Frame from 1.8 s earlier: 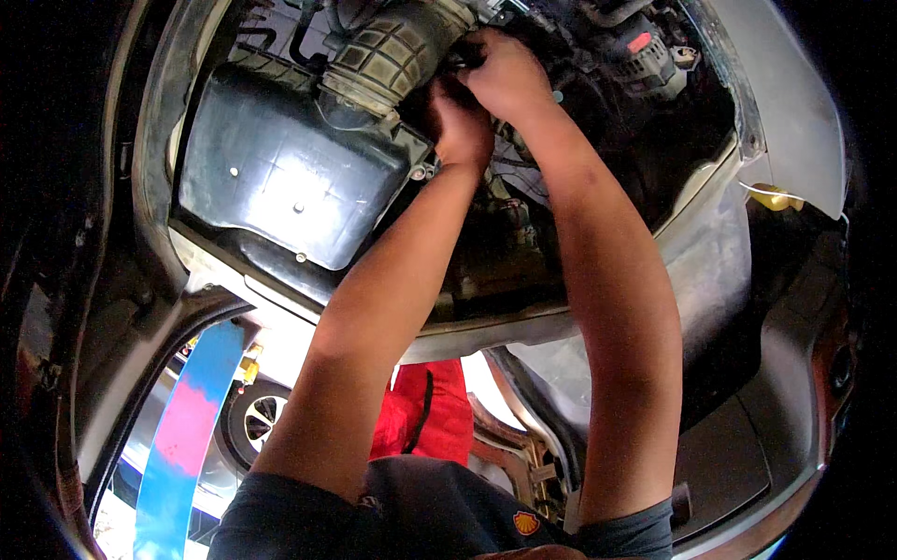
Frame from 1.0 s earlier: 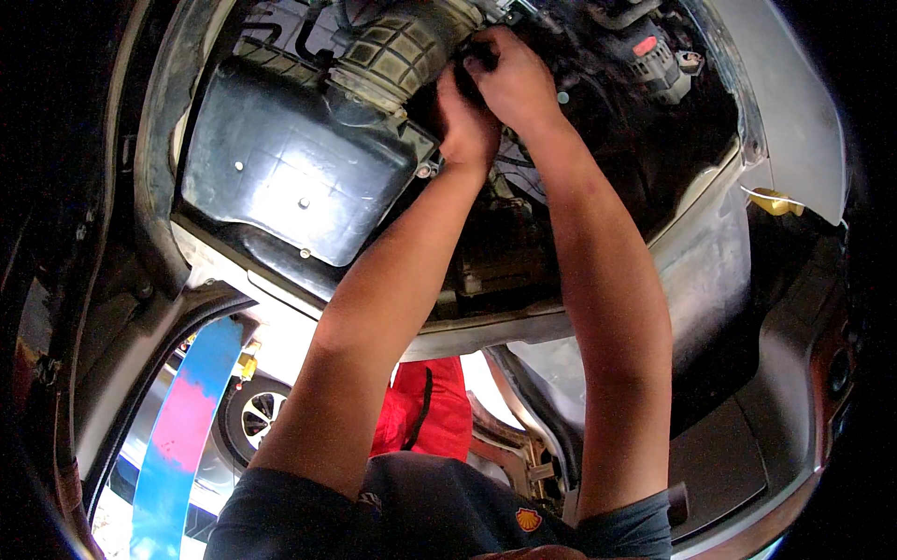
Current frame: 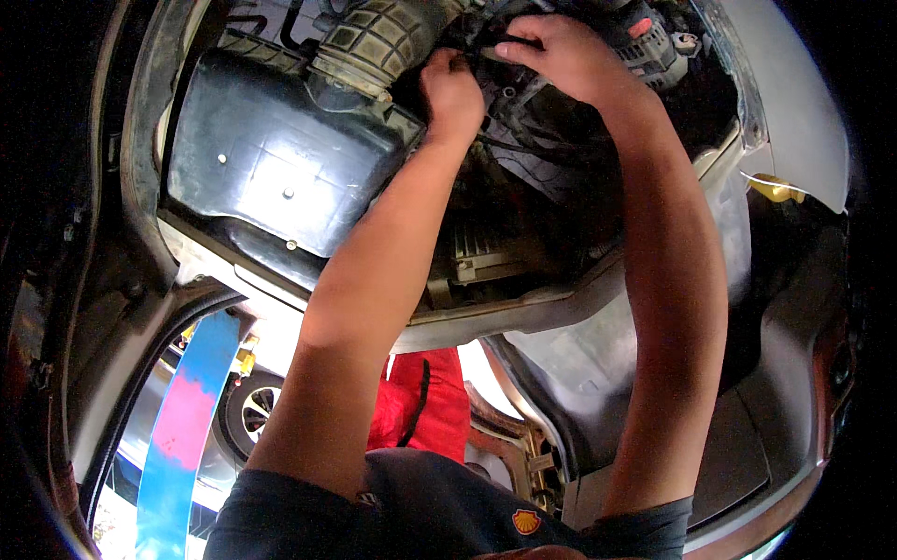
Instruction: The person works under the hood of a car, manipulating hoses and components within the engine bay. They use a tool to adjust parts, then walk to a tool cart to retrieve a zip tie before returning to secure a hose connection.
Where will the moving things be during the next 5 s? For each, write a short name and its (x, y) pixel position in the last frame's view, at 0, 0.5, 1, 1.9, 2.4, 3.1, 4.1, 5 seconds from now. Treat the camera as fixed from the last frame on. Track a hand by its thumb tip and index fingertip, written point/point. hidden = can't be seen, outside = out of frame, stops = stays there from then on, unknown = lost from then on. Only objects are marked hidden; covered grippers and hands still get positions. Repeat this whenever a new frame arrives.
black rubber hose: (474, 53) (478, 58) (479, 56) (471, 54) (472, 58) (473, 53) (455, 50) (469, 39)
left hand: (460, 58)/(461, 55) (453, 44)/(448, 43) (458, 54)/(462, 56) (477, 61)/(480, 61) (478, 66)/(485, 61) (478, 70)/(481, 51) (468, 64)/(477, 57) (479, 60)/(477, 58)
right hand: (501, 52)/(520, 46) (494, 72)/(494, 52) (499, 66)/(485, 46) (474, 50)/(478, 34) (473, 44)/(482, 32) (481, 41)/(485, 32) (479, 43)/(474, 35) (502, 40)/(492, 26)

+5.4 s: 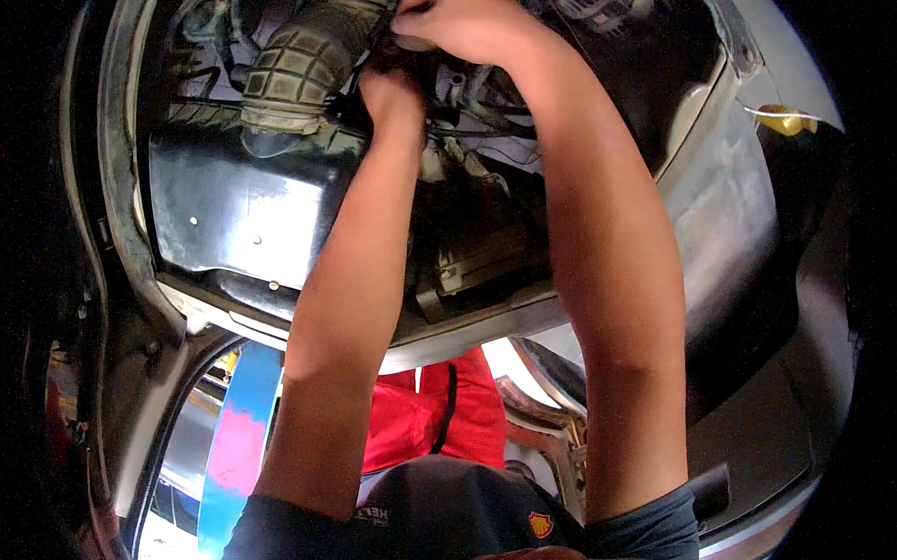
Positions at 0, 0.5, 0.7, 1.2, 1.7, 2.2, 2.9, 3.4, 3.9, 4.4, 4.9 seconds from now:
black rubber hose: (387, 42) (422, 33) (416, 35) (420, 38) (410, 46) (406, 44) (428, 45) (422, 51) (412, 41) (417, 36) (419, 39)
left hand: (405, 47)/(412, 37) (401, 39)/(408, 30) (399, 43)/(406, 34) (432, 48)/(430, 38) (424, 55)/(424, 57) (433, 53)/(423, 48) (423, 49)/(428, 43) (420, 41)/(426, 39) (428, 48)/(423, 53) (417, 33)/(431, 34) (433, 40)/(439, 43)
right hand: (407, 23)/(416, 12) (442, 47)/(433, 24) (441, 44)/(430, 26) (433, 37)/(420, 22) (408, 56)/(418, 31) (408, 54)/(422, 29) (416, 47)/(442, 39) (421, 54)/(437, 39) (404, 51)/(434, 45) (431, 45)/(436, 37) (398, 51)/(397, 37)

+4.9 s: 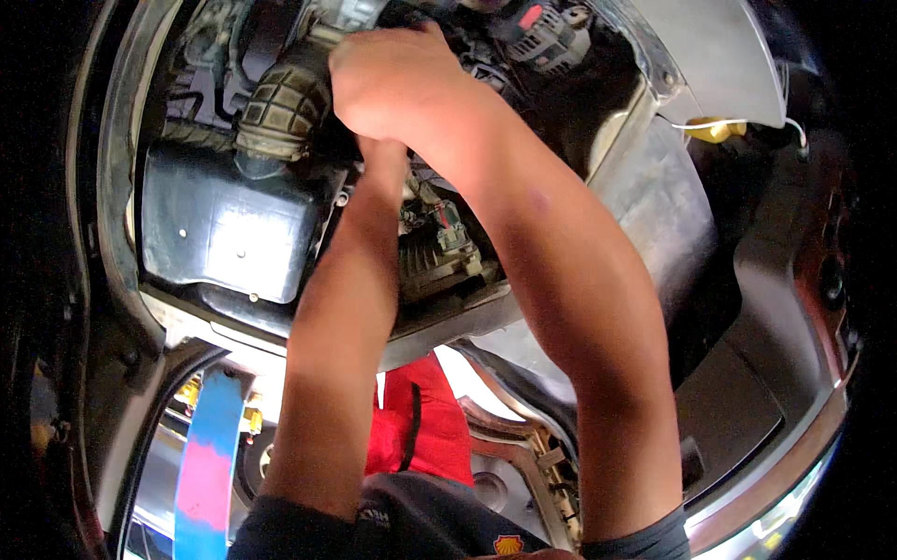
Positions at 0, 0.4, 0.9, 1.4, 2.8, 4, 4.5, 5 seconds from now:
black rubber hose: (373, 82) (374, 84) (370, 87) (370, 85) (378, 82) (371, 89) (352, 102) (358, 98)
left hand: (385, 83)/(390, 86) (374, 90)/(371, 99) (377, 88)/(367, 98) (382, 89)/(371, 96) (381, 81)/(366, 77) (354, 90)/(361, 94) (334, 101)/(340, 99) (351, 78)/(356, 76)
right hand: (359, 96)/(357, 83) (548, 143)/(550, 120) (545, 149)/(552, 142) (545, 152)/(547, 143) (543, 159)/(543, 133) (386, 72)/(377, 66) (374, 103)/(374, 98) (366, 121)/(375, 111)

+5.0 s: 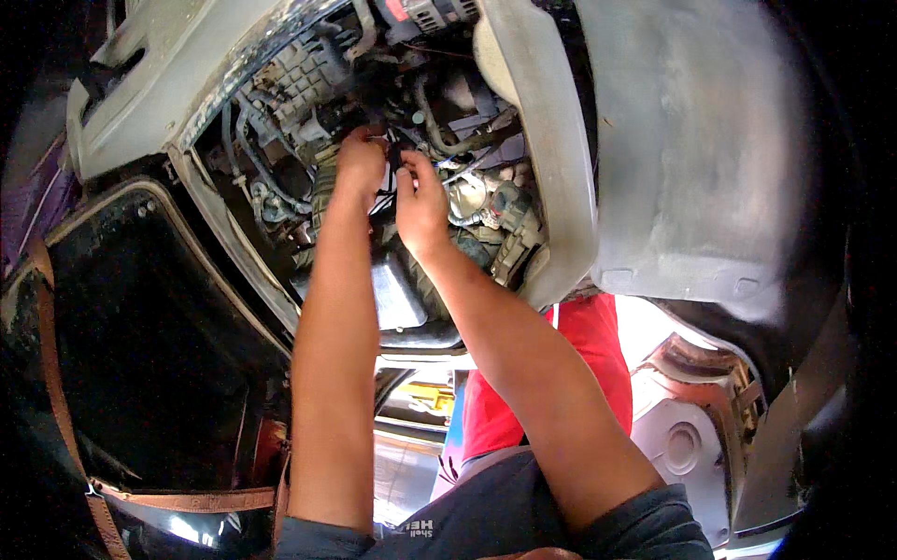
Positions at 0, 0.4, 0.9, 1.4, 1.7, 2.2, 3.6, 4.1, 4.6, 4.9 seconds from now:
black rubber hose: (394, 151) (396, 145) (390, 137) (387, 135) (391, 135) (390, 136) (393, 135) (399, 139) (397, 134) (390, 132)
left hand: (381, 140)/(386, 132) (365, 138)/(374, 126) (369, 138)/(373, 120) (369, 139)/(368, 124) (378, 135)/(371, 129) (374, 131)/(368, 130) (382, 124)/(367, 125) (382, 138)/(369, 131) (381, 125)/(377, 127) (382, 128)/(379, 127)
right hand: (405, 168)/(409, 153) (391, 158)/(395, 141) (392, 152)/(401, 131) (394, 147)/(395, 128) (393, 148)/(392, 128) (394, 146)/(396, 130) (401, 141)/(394, 138) (403, 139)/(396, 143) (394, 139)/(391, 132) (391, 140)/(391, 130)

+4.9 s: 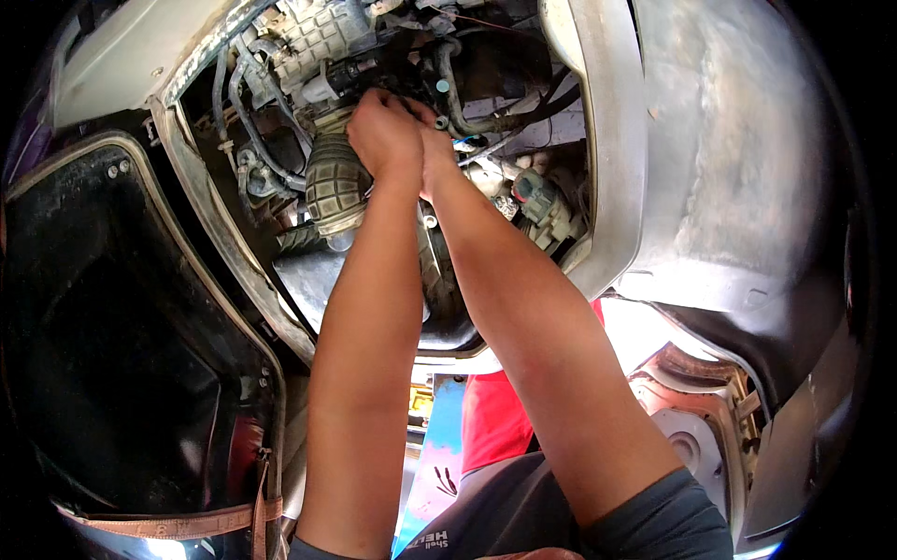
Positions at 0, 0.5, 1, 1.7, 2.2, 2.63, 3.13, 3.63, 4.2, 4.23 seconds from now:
black rubber hose: (404, 105) (408, 109) (415, 108) (395, 121) (397, 122) (407, 101) (410, 106) (420, 106) (410, 117) (412, 117)
left hand: (399, 98)/(394, 98) (407, 110)/(403, 110) (416, 110)/(412, 112) (418, 118)/(424, 109) (425, 119)/(429, 113) (420, 127)/(424, 115) (413, 121)/(412, 114) (401, 104)/(414, 96) (399, 117)/(403, 111) (398, 118)/(403, 112)
right hand: (403, 114)/(403, 106) (415, 114)/(405, 120) (447, 133)/(432, 147) (405, 122)/(412, 113) (411, 121)/(418, 108) (393, 114)/(410, 86) (405, 122)/(399, 101) (419, 127)/(421, 98) (435, 126)/(428, 112) (435, 126)/(427, 112)

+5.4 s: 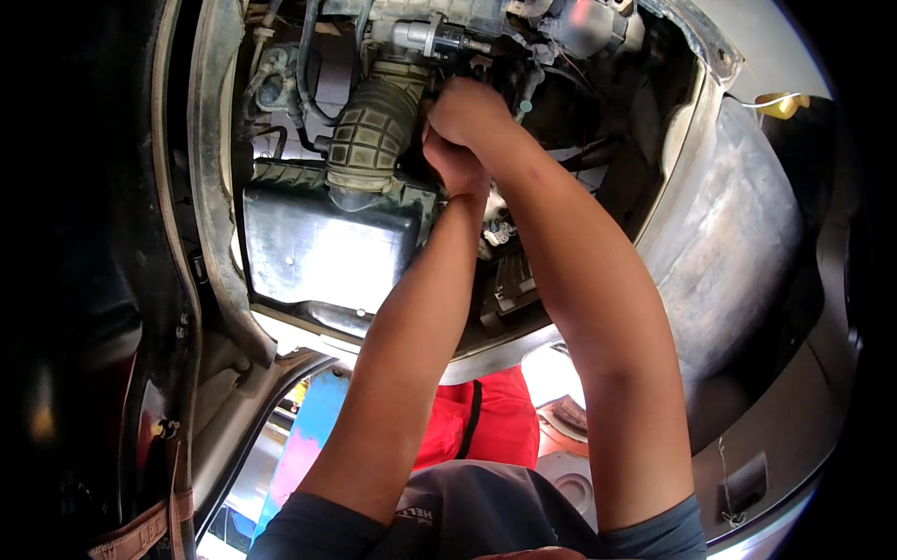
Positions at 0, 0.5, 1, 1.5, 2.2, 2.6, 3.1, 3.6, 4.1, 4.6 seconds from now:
black rubber hose: (433, 101) (448, 98) (462, 111) (451, 96) (448, 119) (446, 125) (446, 128) (467, 114) (455, 114) (447, 103)
left hand: (437, 121)/(448, 109) (460, 119)/(452, 113) (438, 112)/(442, 103) (434, 104)/(437, 91) (430, 106)/(432, 99) (443, 107)/(447, 102) (434, 124)/(450, 109) (444, 113)/(449, 108) (439, 103)/(443, 98) (450, 104)/(447, 99)
right hand: (437, 109)/(445, 106) (459, 104)/(466, 98) (493, 104)/(488, 103) (452, 100)/(473, 98) (463, 119)/(465, 118) (449, 112)/(453, 103) (444, 119)/(455, 103) (495, 115)/(490, 100) (471, 112)/(473, 108) (467, 108)/(465, 105)

